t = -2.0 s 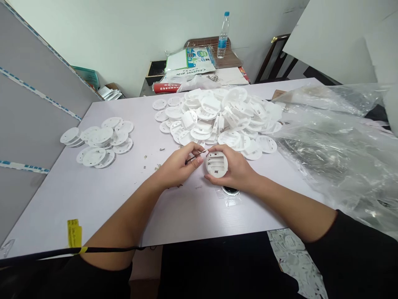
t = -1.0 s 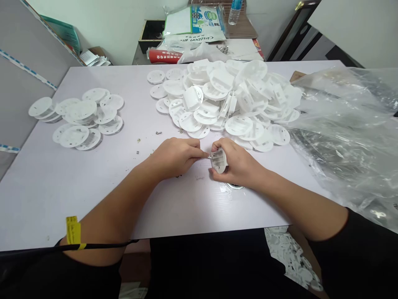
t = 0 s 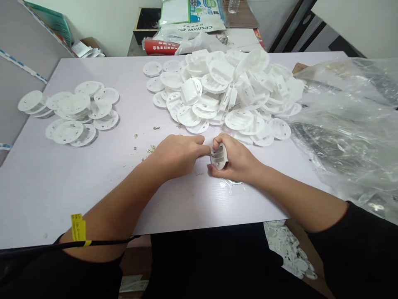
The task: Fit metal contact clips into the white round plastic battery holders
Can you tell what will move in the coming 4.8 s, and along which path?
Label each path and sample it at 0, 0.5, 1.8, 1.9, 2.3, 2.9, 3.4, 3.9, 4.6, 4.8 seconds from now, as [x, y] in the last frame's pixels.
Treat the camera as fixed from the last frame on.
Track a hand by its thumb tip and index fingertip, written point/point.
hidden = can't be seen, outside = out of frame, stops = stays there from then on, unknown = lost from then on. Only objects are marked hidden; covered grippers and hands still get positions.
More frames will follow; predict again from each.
white round battery holder: [219, 155] [220, 155] [219, 156] [219, 156] [218, 158] [217, 158] [224, 141] [220, 140] stops
thin metal hand tool: [208, 154] [208, 155] [208, 153] [208, 153] [208, 153] [207, 152] [196, 139] [193, 134] [182, 130] [163, 120]
left hand: [193, 156]/[203, 158] [198, 152]/[208, 154] [194, 153]/[200, 158] [195, 153]/[200, 158] [192, 155]/[204, 158] [195, 153]/[204, 156] [215, 149]/[213, 145] [212, 150]/[206, 144] [196, 132]/[195, 128] [169, 124]/[172, 123]
right hand: [212, 167]/[216, 151] [213, 166]/[216, 149] [212, 167]/[217, 152] [212, 167]/[217, 152] [212, 166]/[216, 153] [211, 167]/[216, 151] [228, 140]/[216, 139] [229, 133]/[215, 150] [223, 137]/[209, 146] [217, 145]/[211, 132]

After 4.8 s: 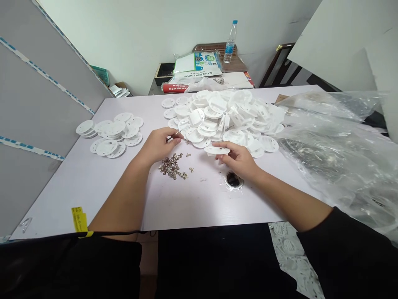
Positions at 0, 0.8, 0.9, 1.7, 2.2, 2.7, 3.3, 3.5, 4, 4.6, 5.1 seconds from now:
thin metal hand tool: [176, 138] [172, 146] [172, 146] [178, 149] [180, 150] [193, 138] [202, 148] [202, 148] [200, 149] [202, 148] [201, 146]
left hand: [181, 141]/[183, 140] [172, 153]/[176, 153] [172, 154]/[176, 153] [173, 157]/[175, 158] [172, 157]/[173, 158] [199, 146]/[195, 147] [207, 154]/[205, 155] [206, 153]/[204, 155] [207, 153]/[202, 157] [211, 155]/[207, 156] [214, 158]/[205, 153]
right hand: [216, 155]/[212, 146] [219, 155]/[216, 140] [219, 155]/[216, 140] [219, 155]/[216, 141] [220, 156]/[216, 141] [218, 163]/[211, 146] [219, 163]/[213, 148] [220, 162]/[213, 147] [220, 161]/[213, 146] [219, 161]/[217, 153] [221, 163]/[222, 150]

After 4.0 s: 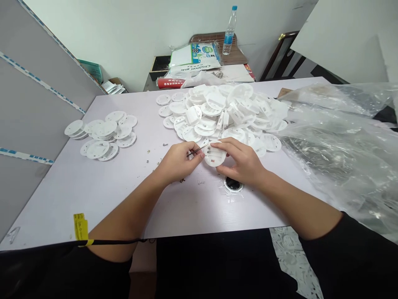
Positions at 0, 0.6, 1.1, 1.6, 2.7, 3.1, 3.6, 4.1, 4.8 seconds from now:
white round battery holder: [215, 155] [214, 156] [220, 157] [222, 159] [223, 162] [220, 159] [218, 166] stops
thin metal hand tool: [197, 150] [199, 150] [198, 148] [199, 150] [201, 149] [200, 150] [213, 166] [213, 166] hidden
left hand: [205, 155]/[199, 158] [208, 158]/[204, 158] [212, 161]/[202, 155] [211, 165]/[205, 154] [214, 166]/[201, 162] [210, 160]/[207, 156] [203, 165]/[211, 168] [201, 165]/[209, 169] [193, 169]/[203, 171]
right hand: [218, 163]/[211, 147] [217, 163]/[215, 155] [220, 166]/[220, 153] [220, 173]/[223, 157] [218, 174]/[228, 165] [220, 169]/[222, 163] [222, 171]/[223, 170] stops

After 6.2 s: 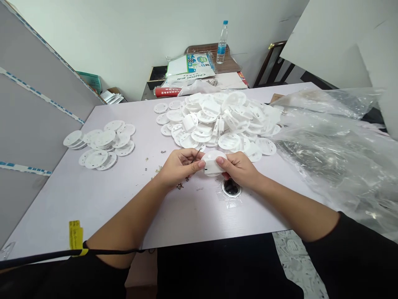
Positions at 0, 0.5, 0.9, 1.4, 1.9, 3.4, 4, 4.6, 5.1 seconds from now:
white round battery holder: [215, 164] [218, 169] [216, 170] [215, 166] [216, 168] [120, 128] [126, 129] stops
white round battery holder: [229, 141] [229, 141] [229, 141] [229, 141] [229, 141] [229, 141] [228, 142] [237, 142] [204, 174]
thin metal hand tool: [197, 154] [199, 157] [198, 157] [194, 154] [195, 156] hidden [172, 149] [168, 150] [165, 157]
left hand: [208, 167]/[206, 162] [214, 169]/[211, 167] [212, 167]/[211, 165] [209, 167]/[207, 163] [208, 170]/[202, 168] [131, 135]/[128, 130] [176, 153]/[178, 153] [170, 152]/[174, 153] [167, 165]/[171, 164]
right hand: [215, 159]/[224, 176] [211, 168]/[209, 160] [212, 166]/[206, 159] [209, 171]/[211, 166] [212, 173]/[224, 174] [225, 150]/[228, 143] [231, 149]/[229, 146] [236, 148]/[236, 148] [215, 178]/[209, 176]

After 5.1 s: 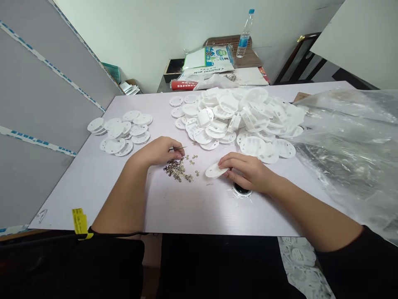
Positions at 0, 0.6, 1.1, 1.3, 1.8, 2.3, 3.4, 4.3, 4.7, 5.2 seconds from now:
white round battery holder: [217, 169] [218, 166] [220, 165] [221, 165] [221, 165] [220, 167] [225, 157] [223, 152] [222, 153] [227, 153]
thin metal hand tool: [178, 149] [181, 157] [186, 159] [185, 160] [190, 151] [200, 144] [196, 142] [200, 145] [203, 145] [204, 151]
left hand: [180, 157]/[183, 156] [180, 170]/[181, 168] [185, 170]/[186, 172] [184, 169]/[186, 170] [188, 156]/[188, 158] [207, 149]/[207, 154] [213, 144]/[209, 145] [216, 150]/[209, 154] [217, 151]/[208, 154] [220, 150]/[213, 149]
right hand: [227, 174]/[221, 171] [228, 170]/[222, 169] [227, 169]/[221, 160] [228, 168]/[220, 160] [227, 168]/[220, 157] [225, 169]/[218, 154] [226, 156]/[228, 151] [227, 157]/[227, 148] [224, 161]/[225, 151] [230, 156]/[231, 147]

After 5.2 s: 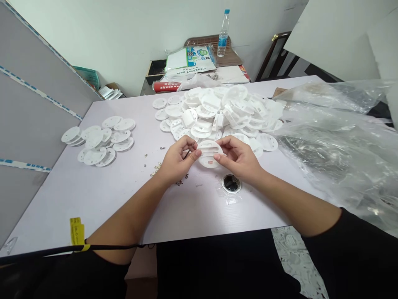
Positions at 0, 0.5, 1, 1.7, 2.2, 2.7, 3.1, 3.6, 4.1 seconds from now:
white round battery holder: [210, 154] [209, 154] [214, 162] [215, 165] stops
thin metal hand tool: [188, 153] [189, 154] [194, 151] [198, 154] [204, 165] [204, 164] [206, 164] [207, 166] [206, 168]
left hand: [204, 151]/[197, 150] [204, 153]/[200, 146] [207, 157]/[202, 153] [195, 158]/[198, 156] [197, 165]/[203, 166] [197, 164]/[203, 166] [196, 164]/[200, 168] [195, 165]/[201, 168] [198, 167]/[204, 168]
right hand: [213, 156]/[215, 147] [214, 158]/[214, 148] [205, 181]/[205, 146] [207, 178]/[211, 160] [209, 177]/[211, 164] stops

